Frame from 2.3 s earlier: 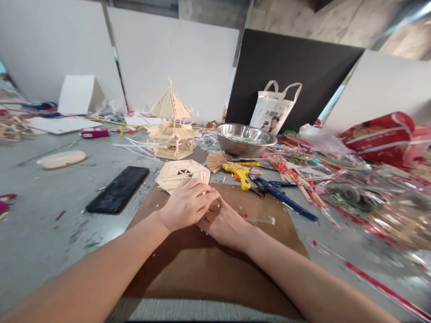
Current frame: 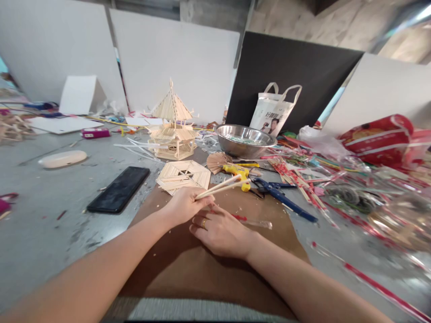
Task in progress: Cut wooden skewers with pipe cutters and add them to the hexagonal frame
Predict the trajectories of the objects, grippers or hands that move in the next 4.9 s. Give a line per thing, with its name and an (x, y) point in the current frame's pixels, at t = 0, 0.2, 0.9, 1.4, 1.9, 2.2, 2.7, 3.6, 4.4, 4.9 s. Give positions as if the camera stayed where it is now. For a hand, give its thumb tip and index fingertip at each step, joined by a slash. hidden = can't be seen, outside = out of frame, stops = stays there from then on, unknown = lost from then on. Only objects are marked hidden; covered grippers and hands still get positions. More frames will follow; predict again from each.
long wooden skewer: (218, 187) (211, 176) (202, 167) (197, 165) (202, 168) (224, 189) (229, 187) (213, 187) (217, 199) (222, 179)
long wooden skewer: (224, 188) (215, 176) (205, 168) (202, 165) (209, 170) (222, 191) (220, 188) (206, 186) (215, 191) (216, 187)
short wooden stick: (208, 221) (208, 221) (208, 221) (208, 221) (208, 221) (208, 221) (208, 221) (208, 221) (207, 216) (210, 211)
red and clear plastic wrapper: (244, 219) (244, 219) (244, 219) (244, 219) (244, 219) (244, 219) (244, 219) (220, 213) (271, 190) (271, 190)
left hand: (212, 199)/(213, 205) (212, 200)/(210, 206) (199, 183)/(195, 193) (198, 181)/(190, 191) (203, 185)/(197, 186) (216, 200)/(218, 206) (215, 206)/(210, 215) (209, 205)/(204, 209) (209, 214)/(205, 218) (213, 211)/(212, 214)
right hand: (199, 233)/(198, 231) (198, 236)/(197, 234) (205, 220)/(200, 219) (240, 185)/(242, 181) (235, 184)/(233, 178) (218, 195)/(212, 195) (233, 180)/(229, 185) (221, 213)/(221, 210) (217, 208)/(216, 210) (220, 194)/(226, 186)

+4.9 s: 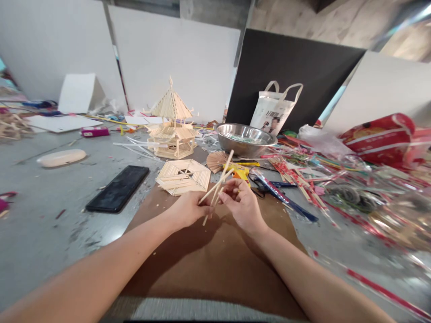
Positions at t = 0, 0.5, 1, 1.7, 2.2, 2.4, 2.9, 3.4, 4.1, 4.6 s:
blue pipe cutter: (279, 195) (279, 195) (279, 195) (279, 195) (279, 195) (279, 195) (279, 195) (279, 195) (279, 195) (267, 187)
long wooden skewer: (222, 179) (217, 181) (218, 181) (226, 179) (230, 179) (233, 178) (229, 180) (220, 180) (220, 174) (219, 171)
long wooden skewer: (215, 187) (219, 190) (224, 195) (204, 174) (212, 191) stops
short wooden stick: (209, 211) (211, 208) (214, 202) (216, 203) (212, 207) (213, 206) (217, 199) (215, 200) (212, 198) (207, 197)
left hand: (213, 211)/(212, 214) (215, 208)/(217, 210) (212, 208)/(212, 210) (205, 191)/(205, 196) (211, 198)/(212, 200) (216, 205)/(211, 216) (216, 208)/(217, 203) (215, 208)/(216, 211) (215, 202)/(211, 212) (210, 198)/(209, 208)
right hand: (220, 193)/(226, 185) (212, 201)/(208, 197) (213, 203)/(208, 200) (216, 199)/(213, 198) (216, 200)/(213, 198) (217, 198)/(215, 200) (216, 200)/(212, 200) (213, 201)/(211, 204) (236, 180)/(230, 187) (269, 181)/(271, 181)

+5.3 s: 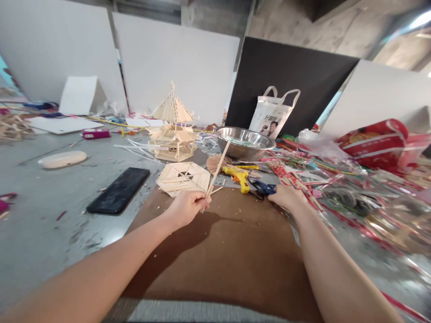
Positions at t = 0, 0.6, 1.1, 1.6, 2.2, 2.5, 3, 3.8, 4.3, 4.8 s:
blue pipe cutter: (267, 189) (258, 172) (246, 175) (237, 192) (235, 185) (236, 184) (242, 183) (262, 176) (259, 176) (264, 176)
long wooden skewer: (217, 173) (216, 169) (212, 172) (226, 178) (212, 170) (217, 167) (224, 173) (222, 182) (207, 173) (224, 180)
short wooden stick: (207, 198) (209, 193) (206, 203) (205, 204) (202, 205) (206, 201) (213, 203) (210, 212) (207, 201) (214, 214)
left hand: (210, 199)/(208, 209) (211, 198)/(208, 210) (212, 199)/(209, 211) (220, 212)/(216, 220) (209, 201)/(206, 208) (212, 204)/(210, 211) (218, 209)/(217, 216) (218, 213)/(216, 221) (213, 194)/(215, 200) (220, 214)/(219, 224)
right hand: (270, 197)/(273, 194) (257, 175)/(256, 175) (260, 174)/(239, 176) (250, 185)/(235, 188) (237, 181)/(240, 194) (238, 183)/(237, 191) (243, 192)/(233, 178) (261, 180)/(257, 165) (256, 185)/(247, 169) (259, 182)/(256, 175)

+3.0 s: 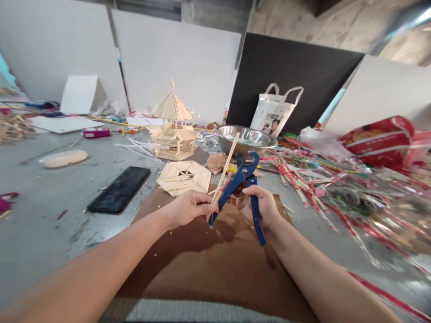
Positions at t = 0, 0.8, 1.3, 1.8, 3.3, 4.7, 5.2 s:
blue pipe cutter: (244, 182) (264, 175) (261, 175) (266, 174) (237, 192) (240, 198) (232, 191)
long wooden skewer: (225, 172) (224, 181) (208, 171) (225, 179) (223, 172) (219, 171) (225, 170)
short wooden stick: (214, 203) (211, 212) (208, 200) (215, 214) (206, 201) (204, 198) (213, 202)
left hand: (219, 209)/(218, 215) (219, 213)/(217, 221) (215, 194)/(216, 199) (222, 213)/(220, 223) (212, 203)/(212, 212) (211, 195)/(206, 206) (219, 201)/(220, 208)
right hand: (245, 191)/(234, 177) (263, 179)/(259, 163) (258, 184)/(249, 168) (261, 181)/(258, 173) (242, 202)/(228, 183) (229, 204)/(228, 195) (221, 197)/(232, 182)

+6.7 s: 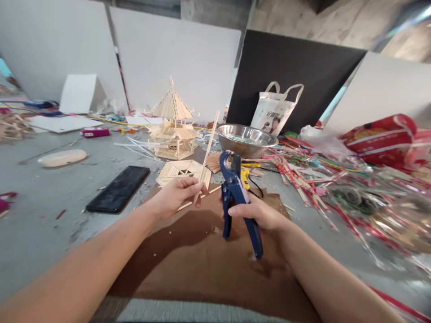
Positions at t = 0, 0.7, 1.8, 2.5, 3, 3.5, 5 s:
blue pipe cutter: (237, 193) (253, 190) (234, 189) (231, 191) (233, 182) (229, 188) (226, 193)
long wooden skewer: (207, 156) (231, 180) (223, 190) (224, 186) (213, 161) (228, 166) (232, 170)
short wooden stick: (198, 189) (217, 206) (210, 211) (211, 210) (202, 178) (207, 183) (209, 188)
left hand: (205, 186)/(207, 193) (219, 209)/(219, 219) (222, 206)/(220, 218) (222, 206)/(220, 215) (203, 186)/(203, 193) (201, 189)/(204, 190) (203, 194)/(206, 194)
right hand: (231, 211)/(222, 201) (225, 201)/(228, 192) (222, 203)/(223, 195) (224, 205)/(224, 191) (233, 194)/(236, 177) (231, 201)/(231, 181) (230, 204)/(230, 193)

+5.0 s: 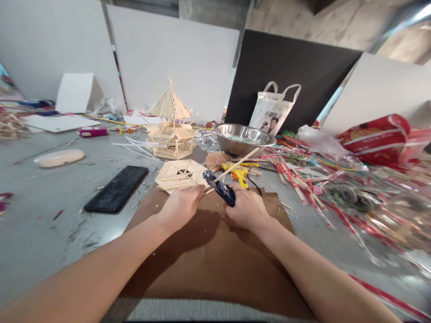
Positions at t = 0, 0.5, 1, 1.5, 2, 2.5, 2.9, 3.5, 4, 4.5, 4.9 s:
blue pipe cutter: (225, 192) (225, 192) (225, 192) (228, 195) (235, 219) (236, 219) (236, 220) (240, 222) (241, 219) (238, 215) (241, 210)
long wooden skewer: (230, 170) (226, 169) (226, 170) (221, 173) (220, 189) (220, 189) (221, 189) (222, 190) (221, 187) (223, 179) (222, 169)
short wooden stick: (207, 188) (207, 187) (206, 188) (206, 189) (206, 199) (207, 199) (207, 200) (208, 198) (206, 195) (207, 191) (205, 185)
left hand: (202, 193)/(204, 194) (201, 194)/(202, 199) (200, 195)/(203, 200) (204, 192)/(200, 201) (204, 202)/(199, 209) (204, 203)/(199, 209) (204, 203)/(199, 208) (205, 201)/(202, 204) (208, 197)/(202, 204) (206, 194)/(203, 202) (205, 189)/(203, 199)
right hand: (228, 203)/(228, 192) (228, 202)/(228, 195) (227, 203)/(229, 194) (225, 203)/(229, 205) (226, 220)/(230, 225) (224, 220)/(228, 225) (225, 219)/(229, 227) (227, 219)/(230, 224) (226, 219)/(231, 224) (227, 218)/(229, 220) (229, 214)/(226, 214)

